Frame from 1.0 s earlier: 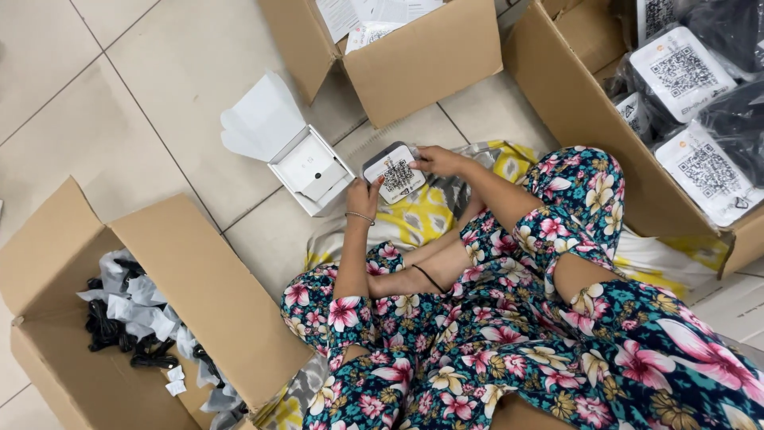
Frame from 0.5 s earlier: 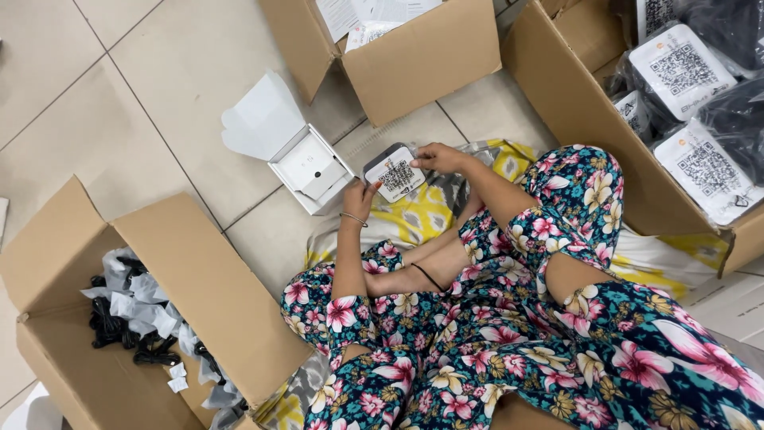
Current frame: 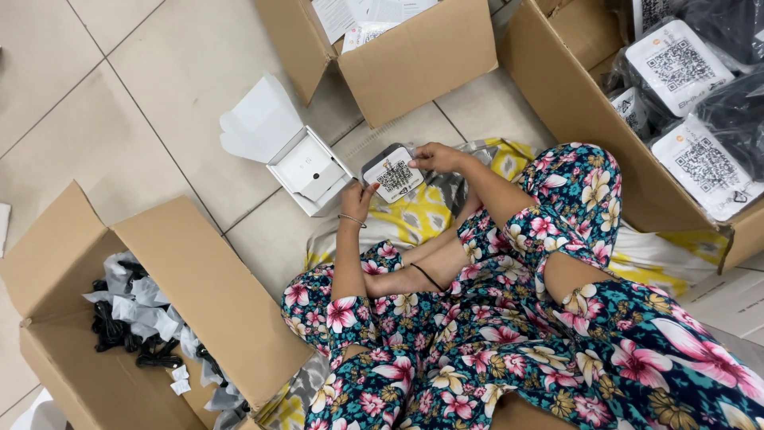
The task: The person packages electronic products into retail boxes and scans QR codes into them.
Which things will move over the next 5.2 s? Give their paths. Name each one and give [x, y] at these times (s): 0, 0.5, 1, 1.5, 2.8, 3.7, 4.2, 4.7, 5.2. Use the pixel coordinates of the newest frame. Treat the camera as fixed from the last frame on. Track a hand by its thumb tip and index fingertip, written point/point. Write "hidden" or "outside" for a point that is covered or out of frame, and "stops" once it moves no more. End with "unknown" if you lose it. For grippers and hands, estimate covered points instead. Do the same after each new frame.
white and dark device with QR code face: [393, 174] [391, 175] [390, 175] [391, 175] [391, 174] [393, 176] [392, 174] [394, 172] [367, 164]
left hand: [378, 184]/[365, 195] [376, 185]/[364, 195] [376, 186]/[363, 197] [377, 186]/[365, 194] [378, 185]/[366, 196] [379, 187]/[364, 198] [379, 185]/[367, 195] [380, 184]/[369, 192] [335, 167]/[342, 184]
right hand: [409, 165]/[412, 169] [406, 166]/[413, 171] [405, 167]/[408, 171] [405, 167]/[410, 172] [407, 166]/[413, 169] [408, 167]/[413, 171] [408, 165]/[412, 169] [408, 163]/[414, 167] [373, 138]/[389, 148]

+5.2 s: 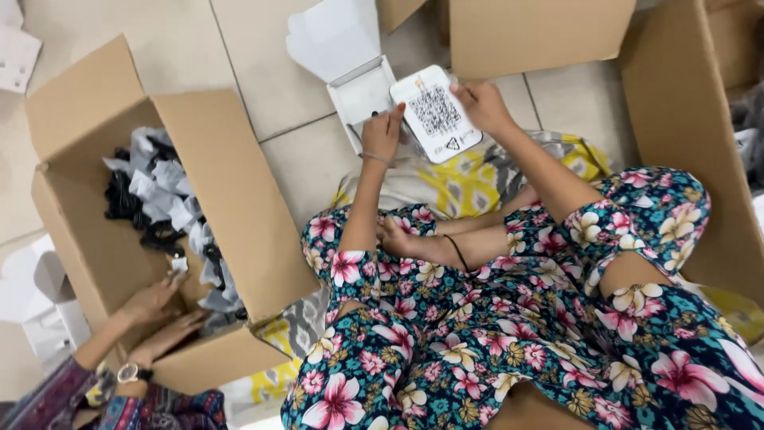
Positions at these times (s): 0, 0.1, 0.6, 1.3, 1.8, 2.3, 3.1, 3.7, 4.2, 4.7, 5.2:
white and dark device with QR code face: [436, 113] [413, 99] [384, 99] [380, 86] [381, 92] [378, 90] [360, 91] [369, 90] stops
white printed QR code card: hidden hidden hidden hidden hidden hidden hidden hidden outside outside [335, 33]
left hand: [402, 107]/[401, 128] [377, 86]/[377, 110] [361, 99]/[353, 106] [355, 127]/[351, 116] [376, 136]/[374, 136] [406, 105]/[375, 74] [408, 145]/[347, 80] [401, 36]/[388, 25] outside outside [316, 30]/[315, 28]
right hand: [451, 87]/[461, 103] [430, 72]/[443, 89] [396, 71]/[410, 79] [427, 91]/[416, 73] [421, 99]/[415, 84] [402, 108]/[404, 79] [414, 141]/[396, 81] [409, 57]/[405, 29] outside outside [358, 17]/[364, 10]

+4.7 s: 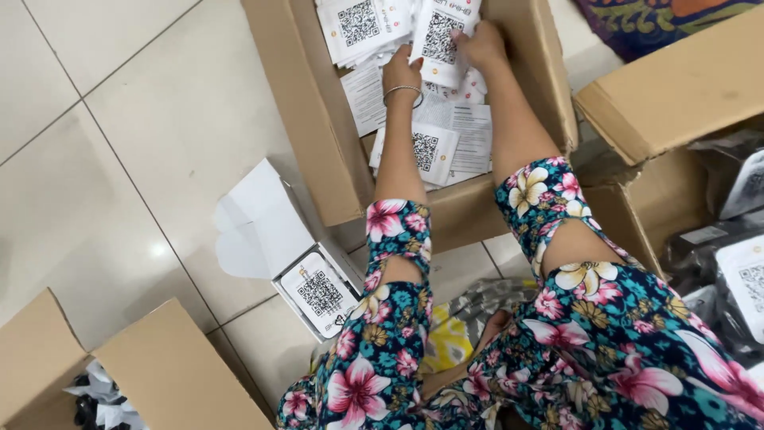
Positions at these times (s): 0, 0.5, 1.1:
white printed QR code card: [443, 39] [305, 185] [331, 238]
left hand: [420, 59]/[413, 51] [289, 186]/[289, 183] [318, 237]/[305, 246]
right hand: [455, 40]/[475, 36] [323, 170]/[328, 163] [348, 227]/[342, 212]

